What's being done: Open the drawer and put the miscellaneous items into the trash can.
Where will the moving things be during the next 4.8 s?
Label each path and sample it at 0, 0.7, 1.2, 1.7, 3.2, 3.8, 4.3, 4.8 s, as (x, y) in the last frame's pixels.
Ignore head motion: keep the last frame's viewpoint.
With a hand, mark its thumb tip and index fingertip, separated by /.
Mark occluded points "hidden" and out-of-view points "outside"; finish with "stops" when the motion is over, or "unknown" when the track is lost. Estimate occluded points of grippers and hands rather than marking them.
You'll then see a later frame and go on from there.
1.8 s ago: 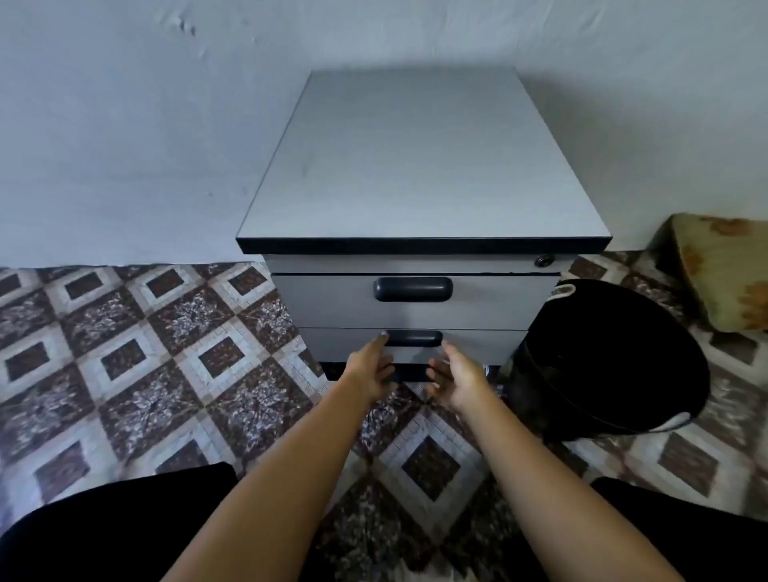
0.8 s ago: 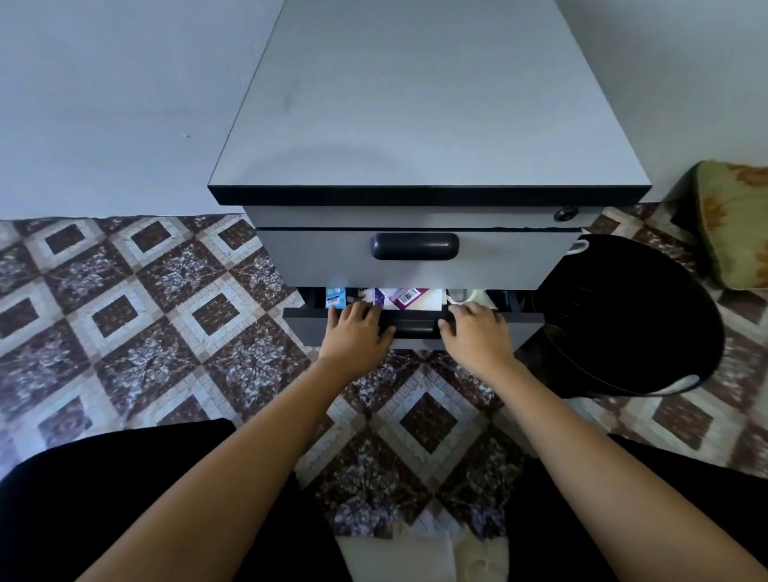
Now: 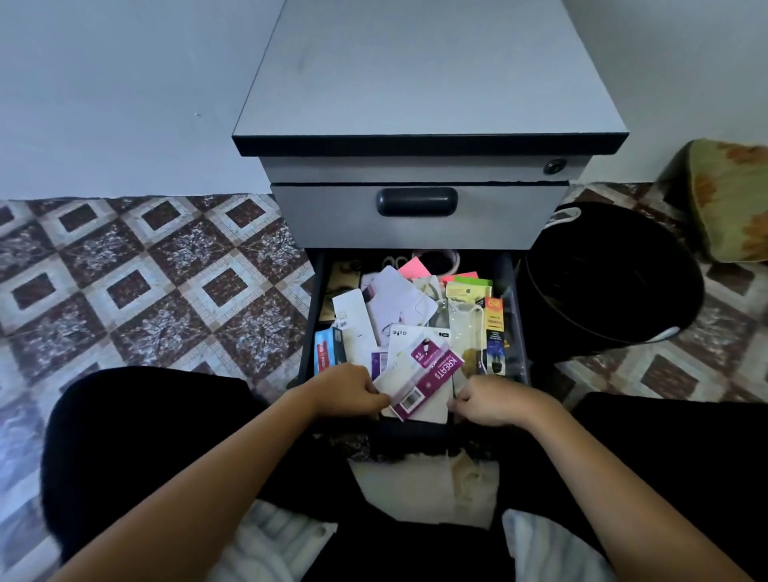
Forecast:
bunch of assorted empty packaging: (415, 344) (415, 344) (413, 350) (414, 351) (415, 346) (414, 344) (434, 340) (474, 347)
left hand: (390, 392)/(372, 414) (352, 343)/(326, 328) (343, 358)/(336, 340) (379, 337)/(327, 346) (399, 334)/(366, 335) (394, 354)/(366, 329) (418, 350)/(387, 322) (459, 357)/(424, 324)
right hand: (444, 401)/(457, 404) (483, 348)/(518, 318) (455, 347)/(483, 344) (481, 312)/(472, 334) (431, 340)/(476, 315) (430, 353)/(454, 323) (466, 356)/(490, 320) (514, 363)/(540, 326)

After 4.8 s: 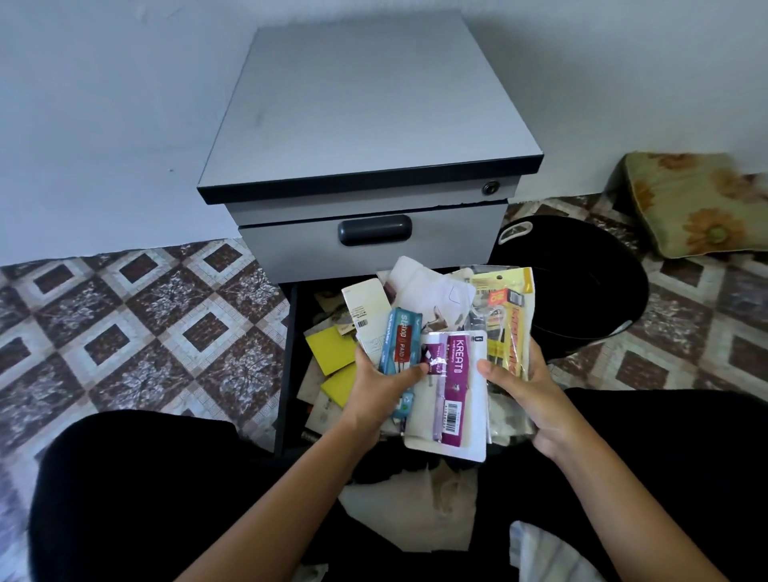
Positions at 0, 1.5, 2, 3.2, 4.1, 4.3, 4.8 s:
bunch of assorted empty packaging: (442, 356) (538, 296) stops
white stapler set card: hidden (438, 354) (433, 359) (466, 342) (414, 355) (393, 382) (376, 391)
dark grey packaging card: hidden (334, 324) (334, 324) (323, 331) (361, 354) (352, 358) (331, 367)
left hand: (427, 367)/(392, 340) (539, 256)/(533, 265) (378, 328)/(379, 325) (355, 331)/(353, 302) (354, 331)/(355, 336) (354, 351)/(372, 357) (356, 368)/(354, 360)
right hand: (474, 365)/(496, 329) (593, 265)/(591, 276) (448, 341)/(447, 344) (468, 338)/(484, 319) (431, 347)/(425, 344) (410, 376)/(402, 377) (444, 353)/(462, 327)

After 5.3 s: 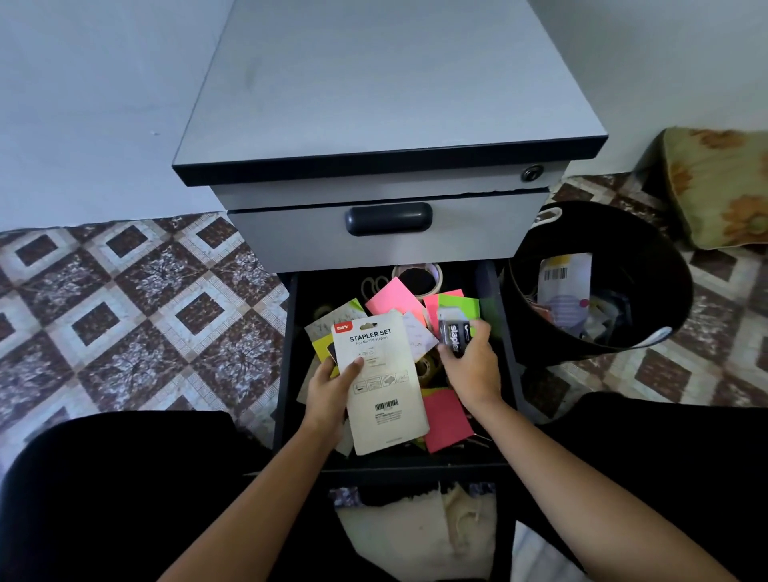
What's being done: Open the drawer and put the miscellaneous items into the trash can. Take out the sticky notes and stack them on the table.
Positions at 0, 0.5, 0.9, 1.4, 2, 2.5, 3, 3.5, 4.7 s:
white stapler set card: (380, 382) (473, 345) (583, 304) stops
dark grey packaging card: (332, 353) (456, 300) (561, 255) hidden hidden hidden hidden hidden hidden
small black stapler package: (455, 334) (512, 340) (623, 300) (601, 305) stops
pink sticky note pad: (448, 420) (448, 420) (448, 420) (448, 420) (448, 420) (435, 412) (468, 397) (468, 386) (498, 128)
pink, yellow and green sticky notes: (408, 416) (408, 416) (408, 416) (408, 416) (408, 416) (408, 416) (424, 418) (424, 421) (454, 111)
left hand: (361, 361)/(360, 350) (467, 317)/(447, 291) (590, 272)/(583, 261) (580, 247)/(559, 238) (411, 330)/(412, 321) (358, 383)/(360, 373) (410, 414)/(416, 373) (412, 408)/(414, 383) (423, 118)/(439, 85)
right hand: (442, 343)/(466, 325) (505, 321)/(522, 298) (636, 277)/(653, 265) (636, 263)/(653, 257) (464, 351)/(461, 339) (428, 414)/(453, 393) (471, 390)/(475, 387) (481, 378)/(482, 373) (507, 113)/(513, 82)

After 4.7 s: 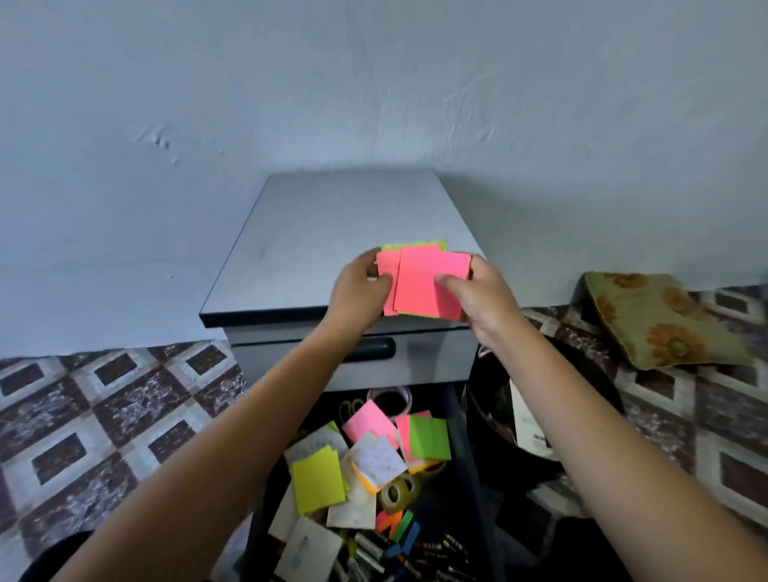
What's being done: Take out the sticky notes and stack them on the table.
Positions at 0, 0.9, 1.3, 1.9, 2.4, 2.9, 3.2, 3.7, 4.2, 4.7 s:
pink sticky note pad: (432, 283) (446, 238) (443, 223) (434, 228) stops
pink, yellow and green sticky notes: (401, 274) (447, 209) (444, 223) (441, 241) stops
yellow sticky note pad: (318, 480) (318, 480) (318, 480) (318, 480) (318, 480) (328, 470) (324, 461) (336, 457) (354, 442) (328, 465)
orange sticky pad with white printed backing: (377, 463) (377, 463) (377, 463) (377, 463) (370, 451) (377, 461) (387, 450) (366, 459) (372, 445) (341, 468)
left hand: (382, 276)/(393, 256) (420, 237)/(422, 226) (417, 223)/(423, 235) (399, 229)/(405, 229) (324, 433)/(329, 425) (324, 473)/(316, 440) (316, 447)/(313, 435) (329, 452)/(339, 443) (348, 440)/(354, 428) (318, 461)/(322, 448)
right hand: (437, 274)/(440, 255) (464, 235)/(468, 228) (460, 219)/(463, 219) (445, 231)/(445, 221) (375, 433)/(373, 425) (374, 466)/(395, 430) (386, 448)/(400, 430) (373, 445)/(370, 450) (394, 430)/(386, 447) (429, 437)/(442, 424)

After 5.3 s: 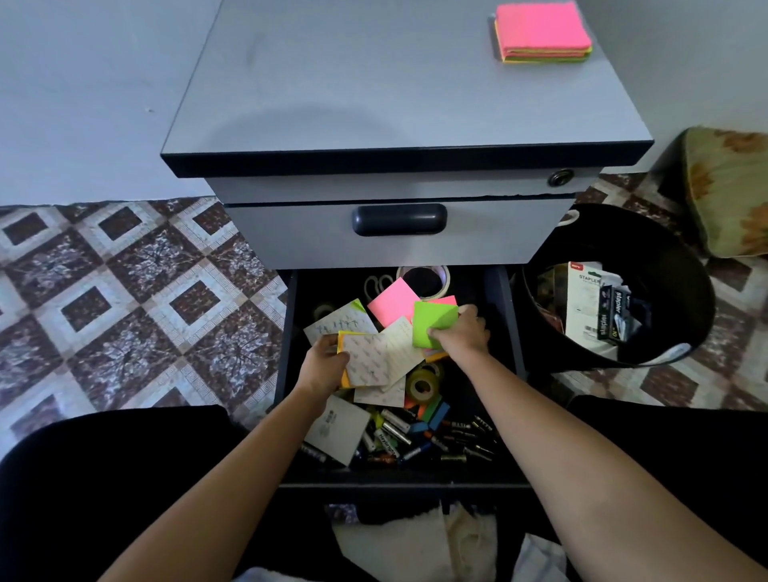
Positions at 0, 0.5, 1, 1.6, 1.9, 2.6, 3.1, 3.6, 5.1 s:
pink sticky note pad: (541, 28) (541, 28) (541, 28) (541, 28) (541, 28) (541, 28) (541, 28) outside (536, 28)
pink, yellow and green sticky notes: (544, 55) (544, 55) (544, 55) hidden hidden hidden hidden outside (536, 48)
yellow sticky note pad: (350, 360) (355, 347) (401, 205) (475, 41) (440, 36) (544, 21) (558, 34) outside (542, 15)
orange sticky pad with white printed backing: (365, 360) (368, 347) (412, 209) (482, 54) (447, 44) (551, 5) (569, 13) (560, 12) outside
green, pink and orange sticky notes: (434, 325) (433, 323) (540, 184) (588, 55) outside (549, 45) (561, 57) outside (540, 17)
left hand: (342, 352)/(343, 338) (345, 338)/(349, 324) (367, 205)/(381, 178) (440, 51)/(446, 24) (404, 48)/(409, 28) (501, 15)/(492, 3) (506, 12)/(518, 3) outside (344, 355)/(345, 343)
right hand: (431, 331)/(459, 315) (442, 320)/(448, 306) (558, 177)/(559, 164) (603, 68)/(622, 45) outside (616, 7)/(612, 25) (554, 25)/(565, 13) (559, 11)/outside (397, 358)/(401, 341)

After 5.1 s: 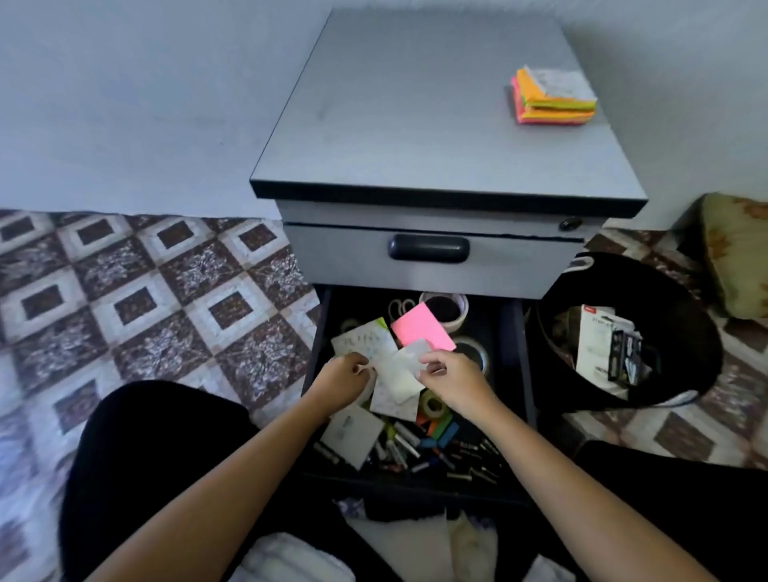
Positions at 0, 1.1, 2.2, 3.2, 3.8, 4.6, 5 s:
cream sticky note pad: (404, 370) (422, 361) (450, 390) (439, 349) (595, 127) (563, 143) (586, 132)
pale sticky pad with printed backing: (395, 401) (395, 401) (452, 392) (445, 353) (604, 120) (562, 151) (584, 142)
beige sticky note pad: hidden (350, 384) (360, 391) (423, 350) (603, 114) (559, 158) (582, 151)
left hand: (366, 366)/(366, 356) (370, 395)/(359, 397) (349, 379)/(362, 354) (415, 344)/(419, 350) (537, 132)/(541, 115) (532, 135)/(499, 132) (467, 236)/(471, 218)
right hand: (414, 373)/(418, 359) (427, 364)/(438, 354) (457, 382)/(460, 374) (459, 354)/(454, 346) (635, 130)/(673, 86) (606, 145)/(612, 163) (517, 241)/(521, 238)

